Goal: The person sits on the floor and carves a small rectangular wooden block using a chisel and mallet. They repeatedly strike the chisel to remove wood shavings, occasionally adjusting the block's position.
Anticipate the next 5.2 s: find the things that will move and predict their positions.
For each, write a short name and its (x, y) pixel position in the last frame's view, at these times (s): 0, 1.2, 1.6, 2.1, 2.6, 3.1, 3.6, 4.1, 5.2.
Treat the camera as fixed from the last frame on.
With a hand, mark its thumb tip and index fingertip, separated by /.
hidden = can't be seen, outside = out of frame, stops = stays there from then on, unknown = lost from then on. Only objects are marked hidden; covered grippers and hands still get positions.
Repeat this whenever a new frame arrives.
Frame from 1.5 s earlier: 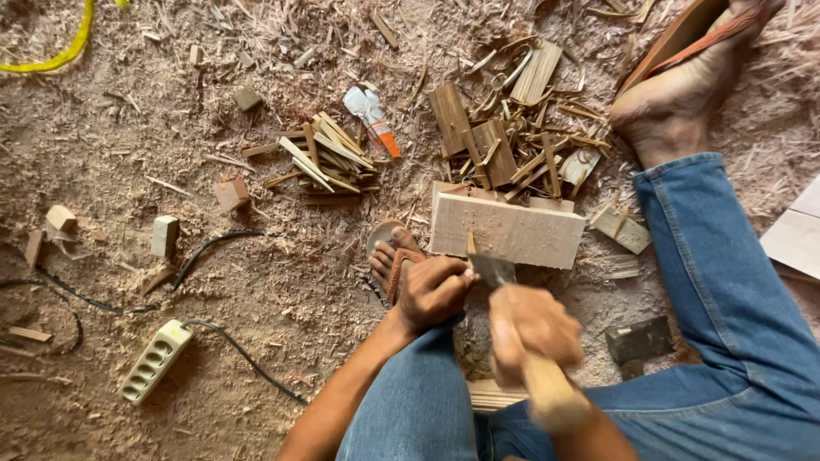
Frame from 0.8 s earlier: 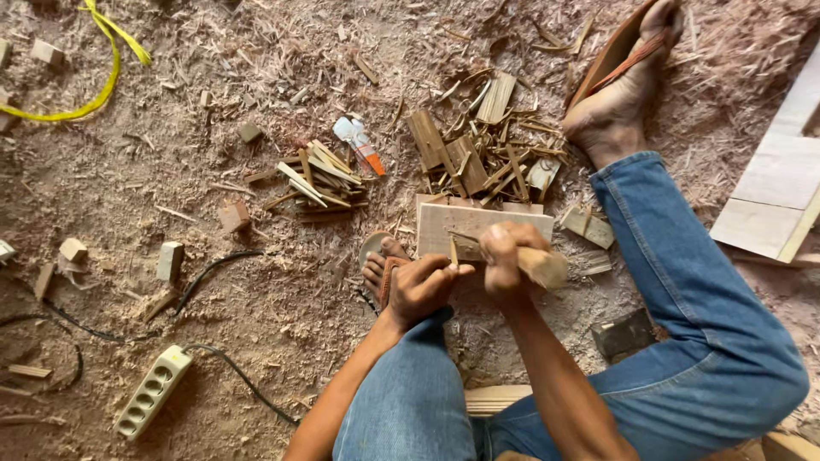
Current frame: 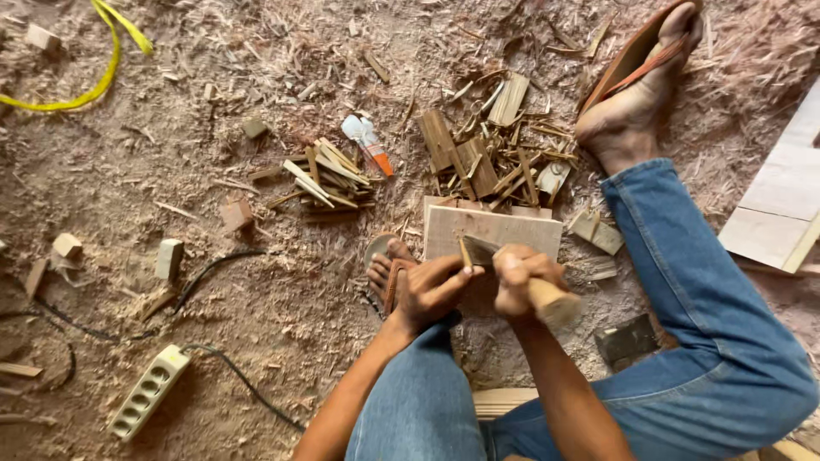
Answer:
wide chisel with wooden handle: (519, 278) (494, 300) (496, 296) (507, 268) (574, 273) (545, 339) (536, 343) (514, 297) (518, 286)
thin bamboo stick: (461, 173) (461, 173) (464, 177) (420, 217) (454, 234) (475, 247) (469, 259) (470, 255) (475, 256)
left hand: (467, 281)/(470, 272) (426, 190)/(427, 186) (466, 165)/(456, 172) (419, 205)/(407, 206) (445, 241)/(433, 228) (466, 273)/(469, 268) (473, 268)/(468, 270) stops
right hand: (504, 268)/(509, 281) (471, 280)/(482, 296) (469, 274)/(479, 292) (485, 238)/(489, 260) (556, 254)/(562, 267) (531, 324)/(534, 333) (522, 303)/(526, 315) (516, 285)/(525, 292) (506, 267)/(515, 279)

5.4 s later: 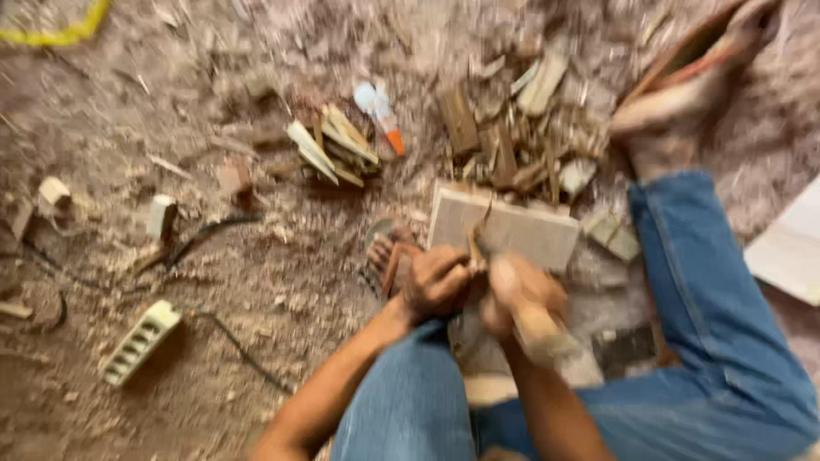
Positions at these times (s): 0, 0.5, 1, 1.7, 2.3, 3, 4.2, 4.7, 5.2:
wide chisel with wooden handle: (519, 305) (525, 264) (532, 305) (539, 277) (553, 345) (552, 327) (520, 292) (518, 295) (532, 300)
thin bamboo stick: (475, 254) (475, 250) (481, 257) (476, 258) (476, 252) (477, 254) (473, 266) (473, 255) (477, 279)
left hand: (478, 276)/(470, 275) (474, 283)/(482, 271) (475, 279)/(482, 268) (478, 283)/(480, 276) (473, 281)/(480, 274) (484, 279)/(483, 272) (472, 291)/(472, 285) (471, 275)/(472, 266) (473, 292)/(464, 293)
right hand: (505, 279)/(510, 293) (510, 251)/(512, 259) (517, 280)/(517, 286) (529, 252)/(534, 264) (527, 302)/(527, 308) (524, 278)/(524, 287) (511, 258)/(519, 272) (502, 261)/(507, 272) (523, 278)/(524, 290)

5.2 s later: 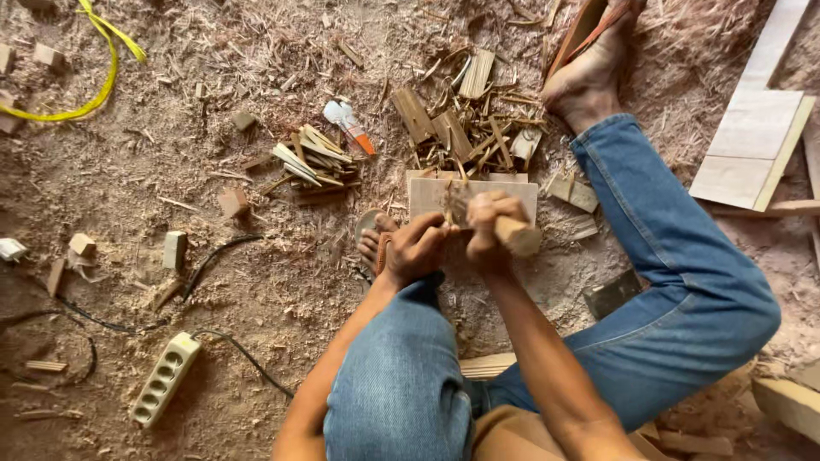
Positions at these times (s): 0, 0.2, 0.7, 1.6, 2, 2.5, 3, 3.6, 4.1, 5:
wide chisel with wooden handle: (497, 223) (522, 225) (487, 230) (494, 235) (503, 250) (501, 240) (499, 245) (482, 214) (493, 243) (495, 210)
thin bamboo stick: (448, 220) (446, 224) (449, 214) (454, 221) (446, 213) (448, 206) (448, 200) (445, 207) (444, 203) (349, 178)
left hand: (449, 233)/(440, 235) (450, 239)/(442, 236) (449, 229)/(452, 220) (451, 235)/(452, 228) (451, 230)/(451, 222) (453, 228)/(450, 221) (448, 231)/(451, 220) (442, 227)/(448, 212) (443, 234)/(448, 220) (338, 185)/(326, 178)
right hand: (485, 206)/(489, 216) (514, 207)/(516, 222) (475, 224)/(478, 231) (468, 216)/(474, 226) (484, 244)/(488, 240) (485, 227)/(489, 234) (476, 230)/(483, 237) (459, 214)/(466, 233) (466, 228)/(478, 239) (480, 200)/(486, 211)

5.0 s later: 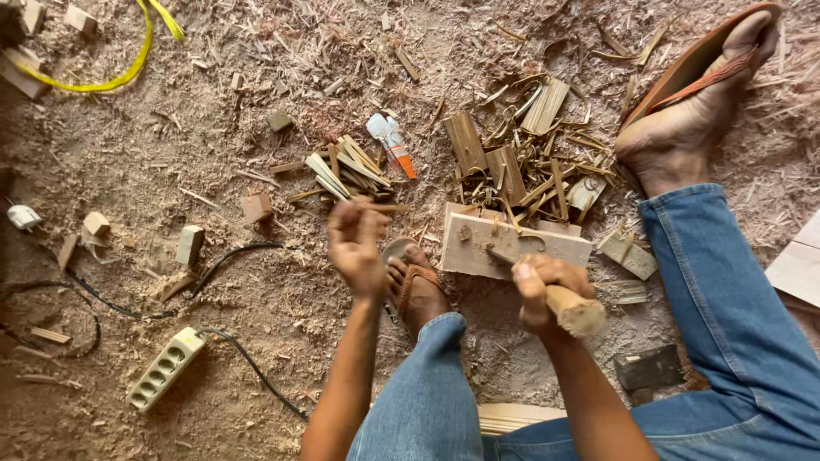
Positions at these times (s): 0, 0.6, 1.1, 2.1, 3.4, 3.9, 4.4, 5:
wide chisel with wooden handle: (545, 288) (530, 308) (534, 304) (531, 255) (588, 315) (554, 352) (531, 316) (558, 364)
thin bamboo stick: hidden (544, 190) (522, 206) (442, 245) (487, 260) (496, 265) (492, 275) (500, 275)
left hand: (371, 214)/(359, 203) (533, 195)/(530, 185) (495, 208)/(492, 202) (436, 276)/(425, 216) (482, 275)/(476, 259) (486, 290)/(489, 288) (496, 288)/(488, 289) (497, 296)/(499, 289)
right hand: (529, 273)/(534, 285) (504, 284)/(519, 307) (506, 279)/(521, 303) (519, 234)/(515, 253) (567, 295)/(572, 310) (525, 343)/(538, 361) (519, 293)/(523, 305) (538, 322)/(543, 339)

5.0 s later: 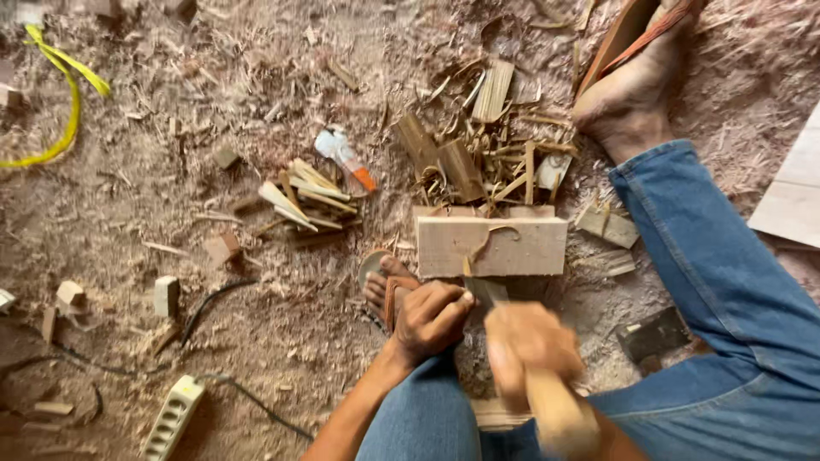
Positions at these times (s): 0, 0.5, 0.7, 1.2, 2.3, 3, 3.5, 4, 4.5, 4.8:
wide chisel with wooden handle: (528, 362) (506, 320) (529, 299) (527, 381) (513, 352) (506, 301) (529, 357) (529, 354) (506, 330) (532, 339)
thin bamboo stick: (468, 273) (471, 286) (469, 267) (467, 270) (464, 273) (467, 270) (458, 264) (458, 259) (465, 271) (458, 272)
right hand: (501, 322)/(511, 338) (493, 298)/(504, 310) (505, 296)/(514, 310) (489, 343)/(506, 359) (482, 334)/(491, 343) (483, 287)/(491, 304) (498, 333)/(505, 343) (493, 321)/(504, 333) (496, 319)/(502, 327) (504, 320)/(510, 325)

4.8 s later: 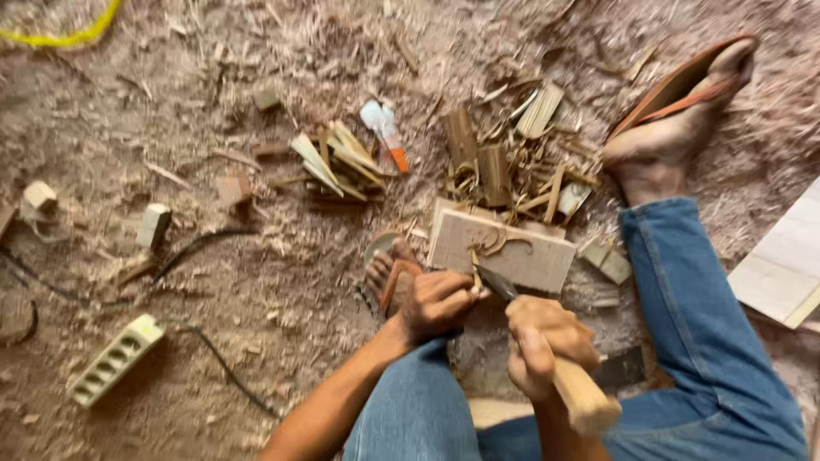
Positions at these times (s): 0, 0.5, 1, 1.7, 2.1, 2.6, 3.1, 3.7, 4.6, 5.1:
wide chisel with wooden handle: (548, 348) (515, 315) (516, 326) (513, 325) (530, 279) (587, 253) (565, 329) (554, 354) (564, 352) (551, 318)
thin bamboo stick: (475, 271) (474, 256) (465, 252) hidden hidden hidden hidden hidden hidden hidden
thin bamboo stick: (553, 193) (553, 193) (553, 193) (582, 206) (482, 227) (476, 244) (492, 255) stops
left hand: (483, 285)/(471, 285) (475, 258)/(473, 246) (467, 231)/(472, 232) (574, 213)/(564, 205) (484, 208)/(481, 186) (463, 236)/(453, 210) (487, 279)/(484, 268) (484, 281)/(486, 281) (489, 278)/(487, 276) (495, 278)/(496, 272)
right hand: (527, 325)/(529, 331) (502, 285)/(508, 301) (502, 301)/(506, 314) (494, 294)/(501, 313) (518, 264)/(520, 281) (579, 219)/(575, 236) (558, 315)/(563, 334) (534, 335)/(538, 351) (548, 336)/(549, 346) (536, 294)/(539, 308)

